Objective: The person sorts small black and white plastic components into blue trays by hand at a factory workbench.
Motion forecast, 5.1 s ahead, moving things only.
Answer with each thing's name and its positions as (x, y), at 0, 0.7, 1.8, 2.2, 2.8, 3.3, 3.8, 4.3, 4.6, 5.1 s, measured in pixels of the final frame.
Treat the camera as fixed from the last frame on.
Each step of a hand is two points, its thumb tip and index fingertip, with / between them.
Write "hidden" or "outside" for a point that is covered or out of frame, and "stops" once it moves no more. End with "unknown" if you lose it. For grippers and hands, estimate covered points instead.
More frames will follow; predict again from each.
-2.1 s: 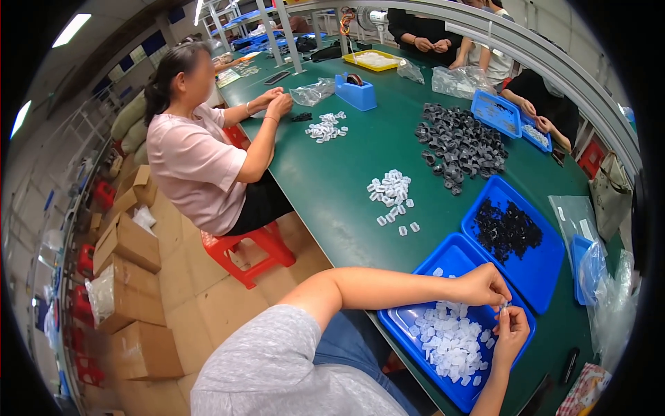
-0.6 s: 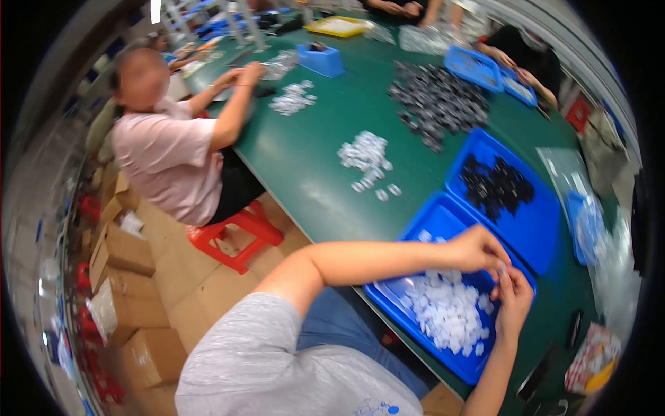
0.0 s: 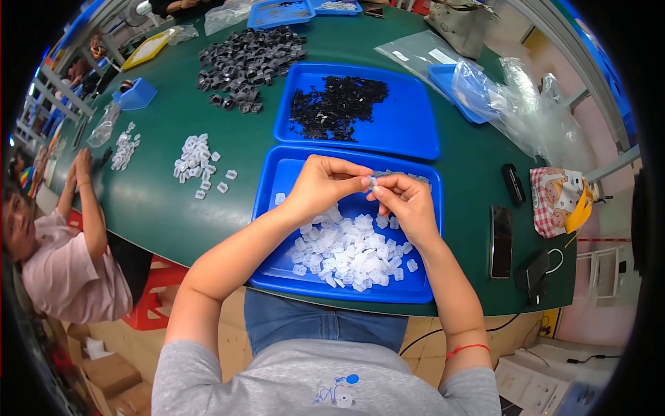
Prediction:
small white plastic housing: (371, 183) (365, 185) (228, 181) stops
small white plastic housing: hidden hidden hidden hidden hidden (361, 183) (356, 180) (361, 168) (351, 166) (356, 175)
left hand: (367, 183)/(369, 175) (364, 185)/(368, 176) (299, 189)/(299, 178) (342, 189)/(340, 185) (360, 173)/(367, 169) (360, 181)/(364, 186) (362, 175)/(362, 180) (357, 169)/(368, 163) (347, 170)/(354, 156) (353, 181)/(360, 164)
right hand: (377, 188)/(372, 186) (372, 189)/(369, 187) (349, 124)/(352, 126) (355, 131)/(356, 127) (374, 154)/(373, 146) (372, 174)/(372, 170) (374, 174)/(371, 170) (378, 171)/(379, 172) (367, 171)/(370, 172) (365, 176)/(367, 177)

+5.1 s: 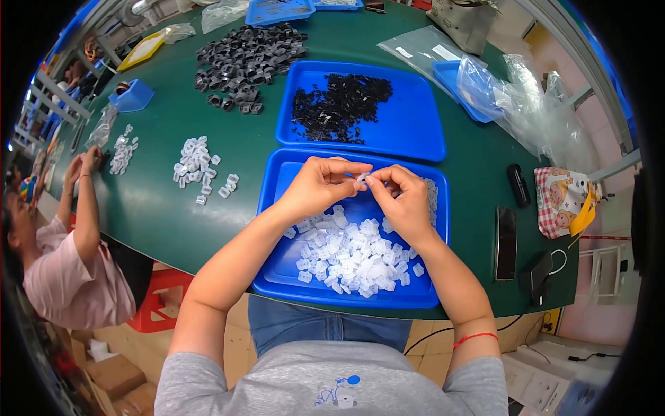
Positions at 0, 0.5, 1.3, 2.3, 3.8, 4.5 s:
small white plastic housing: (363, 180) (361, 178) (359, 179) (344, 161) (360, 175) (359, 173)
tiny black plastic insert: (366, 179) (363, 177) (362, 178) (346, 161) hidden (360, 173)
left hand: (360, 186)/(366, 168) (359, 182)/(362, 174) (356, 184)/(358, 174) (344, 162)/(346, 161) (354, 176)/(359, 168) (354, 177)/(361, 164)

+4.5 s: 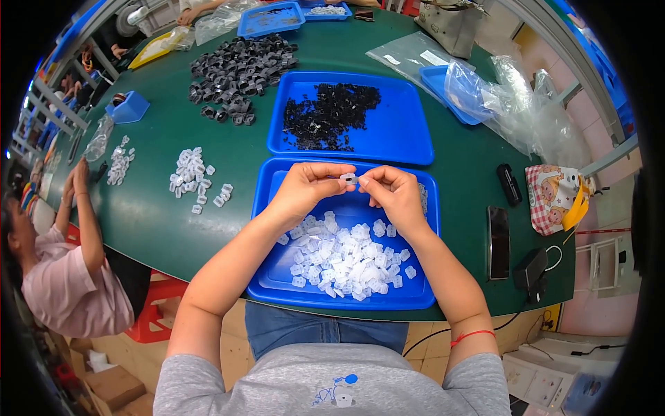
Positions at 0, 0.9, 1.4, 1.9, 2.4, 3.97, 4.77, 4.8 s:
small white plastic housing: (349, 179) (346, 180) (346, 179) (349, 182) (351, 185) (355, 182) (362, 185) (361, 186)
left hand: (344, 183)/(350, 170) (341, 183)/(349, 171) (342, 180)/(347, 171) (341, 183)/(346, 174) (341, 183)/(346, 178) (353, 182)/(352, 174) (357, 180)/(360, 181) (357, 181)/(360, 182)
right hand: (362, 181)/(361, 183) (372, 178)/(375, 184) (361, 184)/(356, 181) (360, 185)/(361, 176) (359, 188)/(361, 176) (363, 184)/(363, 188) (366, 185)/(368, 190) (366, 185)/(368, 190)

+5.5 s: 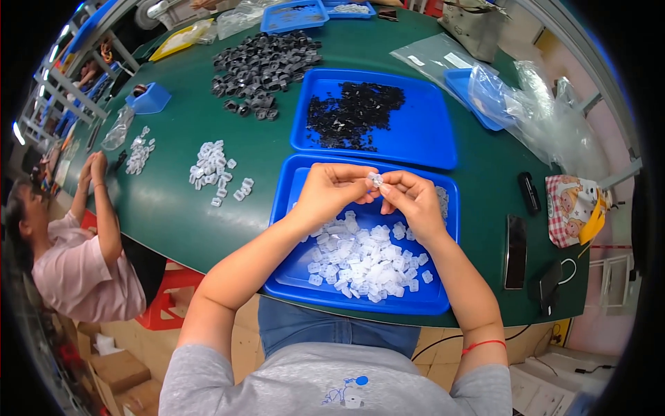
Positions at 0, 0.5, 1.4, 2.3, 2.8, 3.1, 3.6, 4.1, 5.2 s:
small white plastic housing: (375, 180) (376, 183) (381, 185) (383, 188) (321, 152) hidden hidden hidden hidden
tiny black plastic insert: (375, 180) (376, 183) hidden hidden (322, 151) hidden hidden hidden hidden
left hand: (371, 182)/(375, 173) (373, 184)/(376, 173) (380, 185)/(377, 183) (380, 190)/(380, 187) (317, 150)/(325, 146) (243, 175)/(247, 166) (340, 225)/(344, 207) (349, 230)/(349, 217) (350, 220)/(350, 216)
right hand: (384, 186)/(378, 184) (384, 187)/(377, 184) (388, 184)/(384, 185) (386, 186)/(385, 190) (374, 196)/(376, 195) (376, 196)/(376, 193) (394, 190)/(395, 181) (378, 185)/(378, 173) (383, 101)/(380, 91)

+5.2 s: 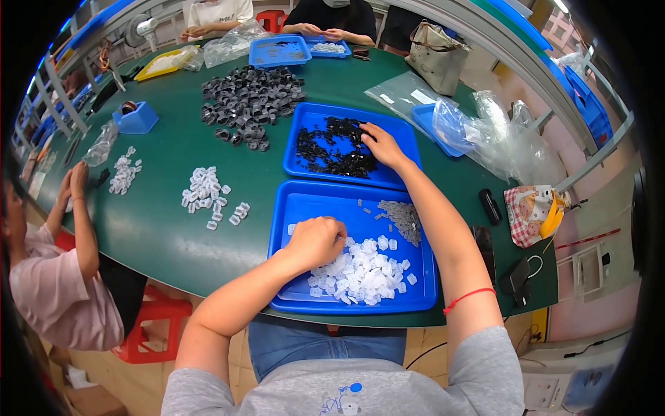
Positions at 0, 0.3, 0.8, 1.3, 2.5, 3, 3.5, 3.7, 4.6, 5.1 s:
small white plastic housing: hidden hidden (351, 234) (348, 222) (351, 219) (348, 220) (351, 221) (350, 217) (352, 221) (353, 222)
tiny black plastic insert: hidden hidden (371, 173) (370, 176) (356, 219) (357, 217) (353, 222) hidden hidden hidden
left hand: (340, 241)/(339, 237) (340, 242)/(341, 239) (343, 236)/(347, 230) (350, 223)/(353, 220) (349, 224)/(355, 213) (348, 222)/(349, 216) (349, 220)/(350, 214) (347, 216)/(348, 211) (350, 224)/(352, 214) (351, 225)/(353, 218)
right hand: (361, 136)/(358, 128) (347, 150)/(344, 143) (379, 175)/(379, 171) (380, 182)/(375, 182) (361, 218)/(358, 218) (363, 217)/(358, 216) (361, 220)/(357, 219) (368, 216)/(366, 217) (361, 223)/(360, 208) (361, 223)/(362, 210)

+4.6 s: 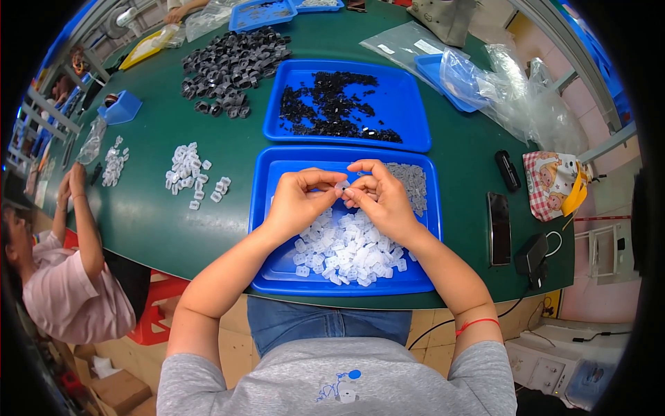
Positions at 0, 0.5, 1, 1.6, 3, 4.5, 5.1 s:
small white plastic housing: (342, 188) (343, 190) (340, 185) (341, 189) (329, 183) (327, 183) (334, 183)
right hand: (352, 191)/(351, 173) (351, 191)/(353, 176) (349, 194)/(349, 193) (348, 198)/(351, 196) (360, 183)/(358, 174) (360, 189)/(362, 189) (361, 180)/(360, 178)

